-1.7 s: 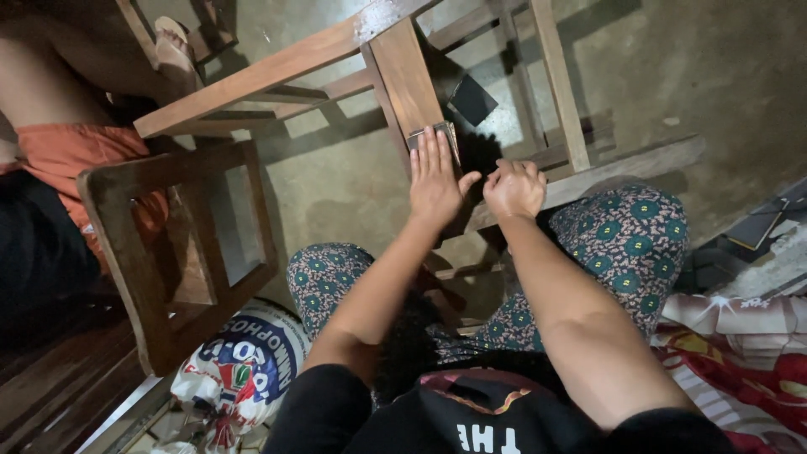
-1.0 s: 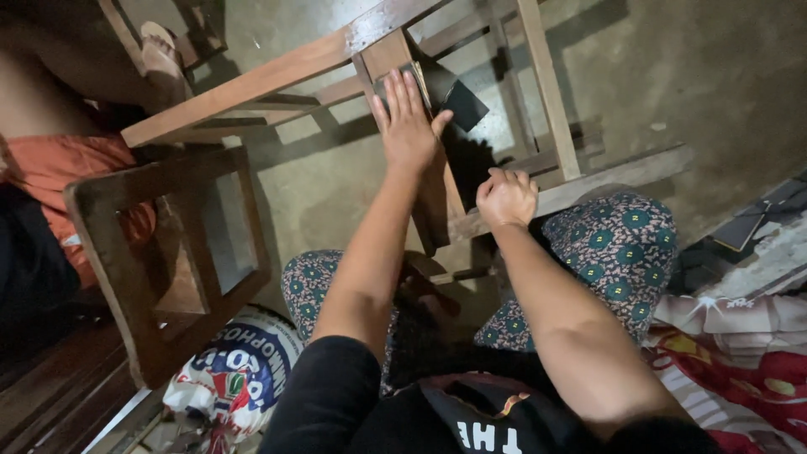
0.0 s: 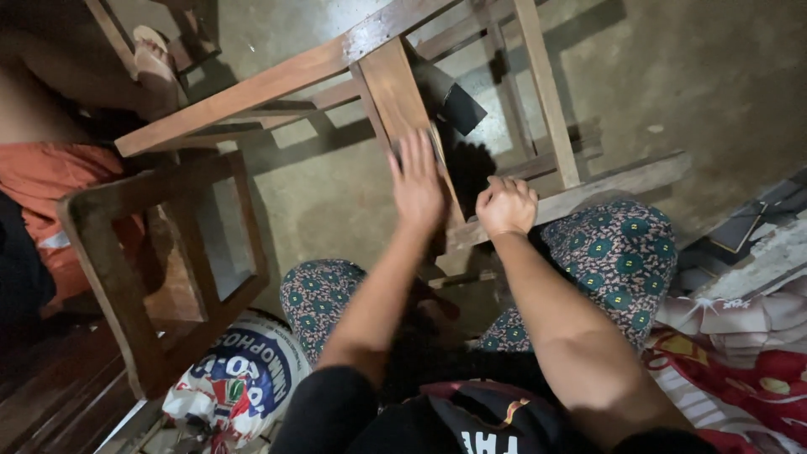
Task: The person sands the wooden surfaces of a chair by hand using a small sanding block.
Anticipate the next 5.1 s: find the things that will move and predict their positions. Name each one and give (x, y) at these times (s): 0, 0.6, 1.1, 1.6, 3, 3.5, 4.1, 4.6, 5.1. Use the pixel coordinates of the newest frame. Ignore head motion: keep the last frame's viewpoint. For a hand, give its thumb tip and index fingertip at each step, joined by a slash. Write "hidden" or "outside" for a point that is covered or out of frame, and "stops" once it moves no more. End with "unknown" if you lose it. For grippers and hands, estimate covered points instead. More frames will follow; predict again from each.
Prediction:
small dark sanding block: (419, 148) (428, 183) (430, 187) (411, 119) (412, 151) (381, 71) (429, 205) (446, 199) (422, 169)
left hand: (440, 169)/(425, 135) (451, 196)/(432, 163) (448, 202)/(433, 166) (434, 134)/(414, 101) (436, 173)/(418, 139) (411, 90)/(389, 55) (403, 210)/(389, 194) (405, 210)/(413, 217) (407, 211)/(417, 219)
right hand: (491, 188)/(490, 179) (488, 191)/(489, 180) (488, 191)/(490, 178) (492, 191)/(491, 179) (487, 192)/(490, 184) (487, 189)/(491, 187) (481, 183)/(488, 171) (451, 191)/(469, 170) (419, 175)/(442, 141)

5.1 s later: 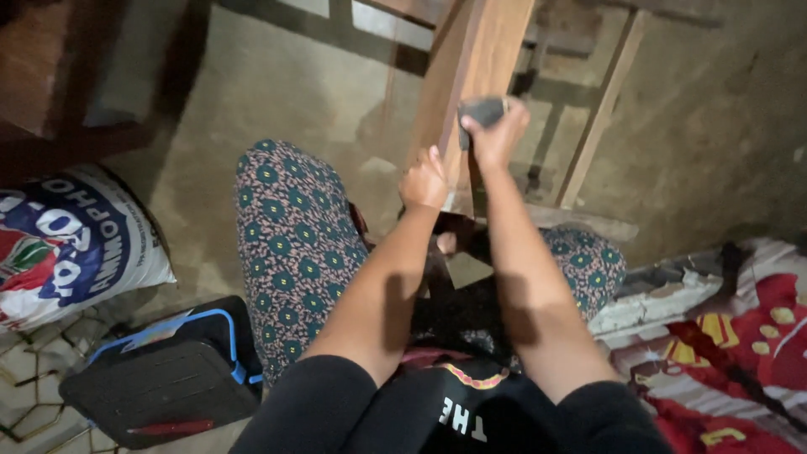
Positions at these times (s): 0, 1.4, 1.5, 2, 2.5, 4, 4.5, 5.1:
small dark sanding block: (483, 119) (479, 168) (467, 175) (478, 177) (465, 177) (466, 177) (491, 180) (474, 182)
right hand: (461, 124)/(505, 107) (464, 176)/(496, 153) (456, 177)/(484, 157) (462, 179)/(488, 165) (445, 187)/(481, 163) (457, 182)/(476, 169) (473, 184)/(491, 173) (466, 183)/(484, 173)

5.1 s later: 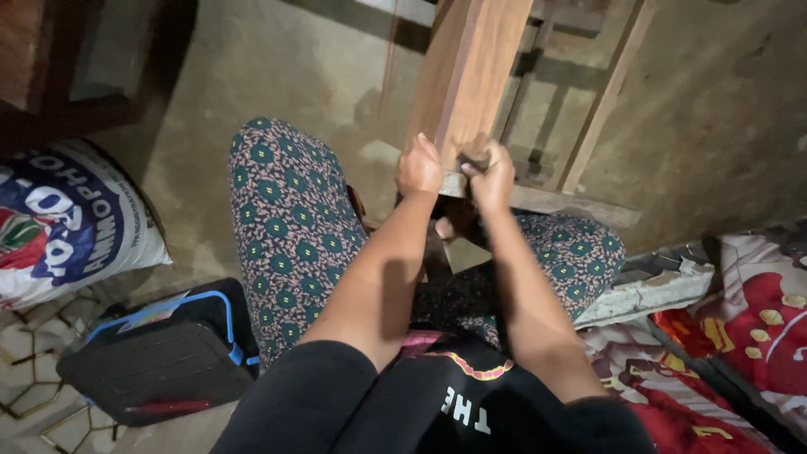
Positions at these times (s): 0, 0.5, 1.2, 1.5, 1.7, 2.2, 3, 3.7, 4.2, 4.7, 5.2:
small dark sanding block: (473, 161) (471, 160) (468, 138) (459, 153) (461, 150) (461, 157) (458, 147) (481, 76) (483, 68) (484, 86) (471, 149)
right hand: (465, 163)/(484, 153) (458, 166)/(481, 149) (460, 139)/(478, 133) (458, 149)/(470, 149) (457, 151)/(465, 145) (446, 161)/(466, 148) (446, 156)/(469, 142) (469, 99)/(493, 59) (469, 85)/(479, 42) (465, 109)/(475, 71) (460, 162)/(461, 126)

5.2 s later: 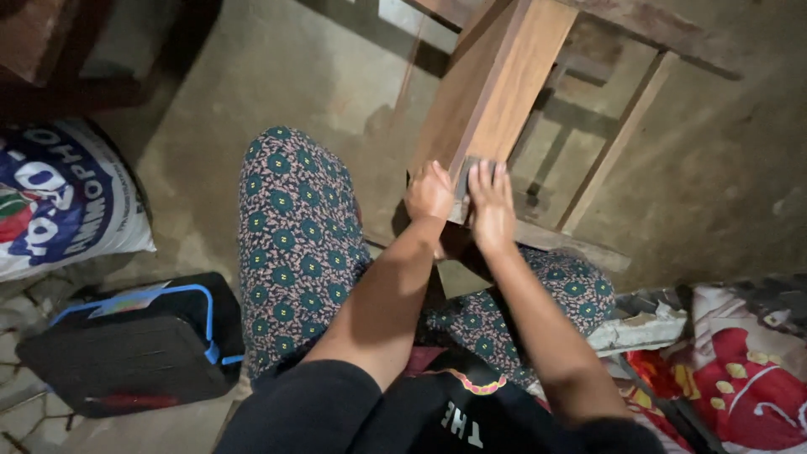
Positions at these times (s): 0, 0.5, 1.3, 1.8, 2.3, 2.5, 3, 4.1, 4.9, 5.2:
small dark sanding block: (482, 180) (481, 174) (480, 177) (500, 153) (515, 103) (498, 140) (495, 134) (540, 47) (517, 111) (558, 36)
left hand: (436, 161)/(434, 173) (434, 157)/(434, 172) (444, 146)/(438, 160) stops
right hand: (469, 191)/(475, 157) (463, 199)/(465, 167) (467, 181)/(504, 160) (467, 175)/(486, 143) (476, 130)/(497, 94) (466, 166)/(483, 130) (459, 160)/(481, 121) (490, 75)/(520, 37) (466, 139)/(505, 93) (492, 65)/(544, 24)

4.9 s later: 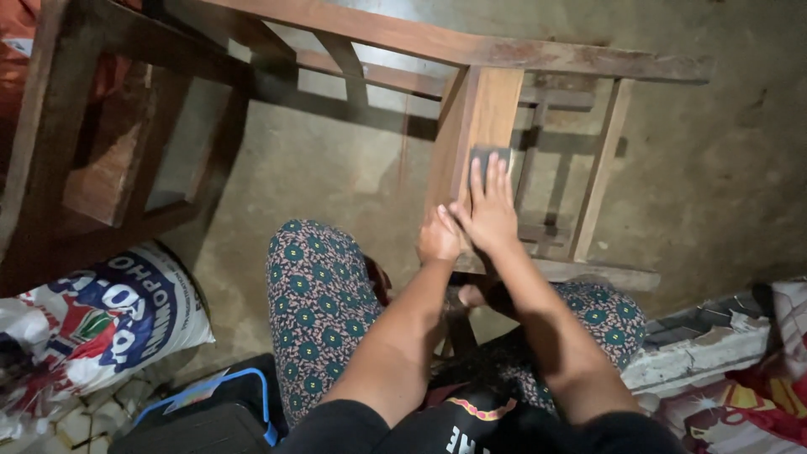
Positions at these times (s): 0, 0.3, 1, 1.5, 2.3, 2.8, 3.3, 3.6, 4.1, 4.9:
small dark sanding block: (490, 168) (510, 101) (510, 112) (500, 123) (503, 87) (499, 118) (487, 181) (500, 127) (504, 100) (503, 121)
right hand: (451, 201)/(477, 155) (458, 136)/(496, 93) (467, 141)/(494, 102) (464, 153)/(482, 118) (477, 119)/(487, 85) (481, 151)/(482, 116) (474, 207)/(473, 175) (482, 152)/(484, 120) (483, 132)/(488, 99) (482, 148)/(487, 116)

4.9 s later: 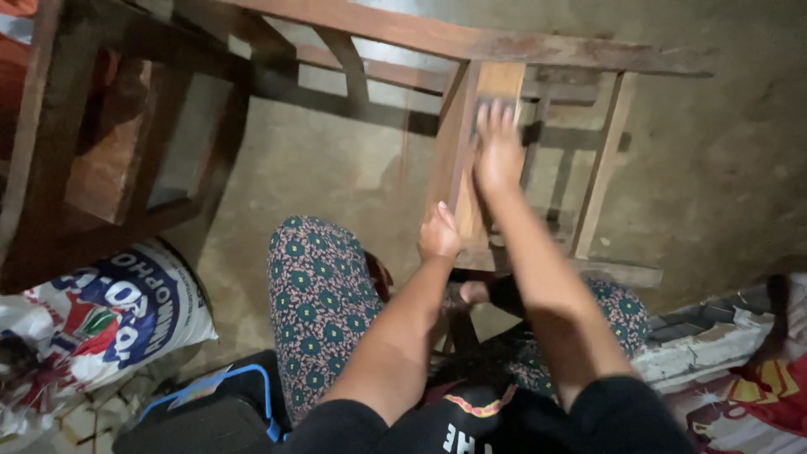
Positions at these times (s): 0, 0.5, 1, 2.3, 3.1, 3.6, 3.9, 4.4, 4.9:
small dark sanding block: (497, 116) (496, 100) (484, 180) (483, 221) (478, 225) (478, 204) (492, 222) (481, 225) (487, 187)
left hand: (439, 202)/(441, 214) (438, 202)/(441, 213) (440, 203)/(442, 215) (443, 204)/(442, 214) (480, 241)/(490, 216) (482, 229)/(482, 204) (492, 238)/(498, 219) (498, 272)/(488, 228) (510, 238)/(495, 188)
right hand: (476, 143)/(481, 111) (472, 135)/(482, 102) (464, 206)/(468, 174) (464, 249)/(470, 216) (508, 215)/(509, 209) (510, 219)/(510, 215) stops

